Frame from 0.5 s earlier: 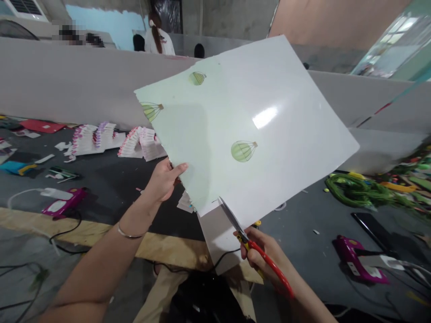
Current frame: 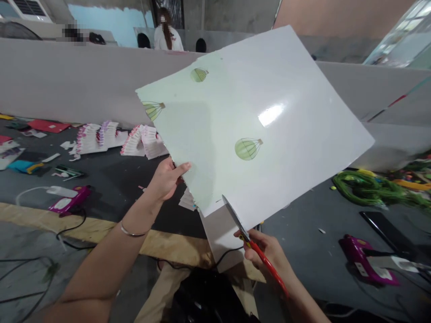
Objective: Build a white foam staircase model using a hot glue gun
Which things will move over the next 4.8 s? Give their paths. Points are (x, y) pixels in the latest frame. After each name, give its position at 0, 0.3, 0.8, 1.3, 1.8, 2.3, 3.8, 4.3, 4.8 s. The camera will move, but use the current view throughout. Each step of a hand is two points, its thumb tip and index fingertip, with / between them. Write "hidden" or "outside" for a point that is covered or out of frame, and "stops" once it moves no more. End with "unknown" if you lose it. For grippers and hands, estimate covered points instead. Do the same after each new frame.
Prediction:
large glossy sheet with green balloon print: (251, 126) (244, 121) (243, 120) (248, 124) (253, 126) (173, 96) (89, 99) (113, 116) (113, 116)
red-handled scissors: (251, 242) (246, 236) (244, 237) (241, 237) (238, 236) hidden (272, 200) (257, 194) (245, 197)
small pale green paper piece: hidden hidden hidden hidden hidden (187, 185) (249, 197) (237, 196) (227, 202)
left hand: (194, 164)/(191, 159) (195, 165)/(191, 159) (195, 163)/(192, 157) (199, 164)/(195, 157) (199, 163)/(195, 158) (153, 159)/(148, 157) (146, 164)/(153, 170) (181, 172)/(179, 180) (225, 194)/(221, 198)
right hand: (244, 255)/(233, 241) (241, 249)/(229, 236) (236, 246)/(227, 232) (233, 242)/(221, 234) (230, 245)/(221, 234) unknown

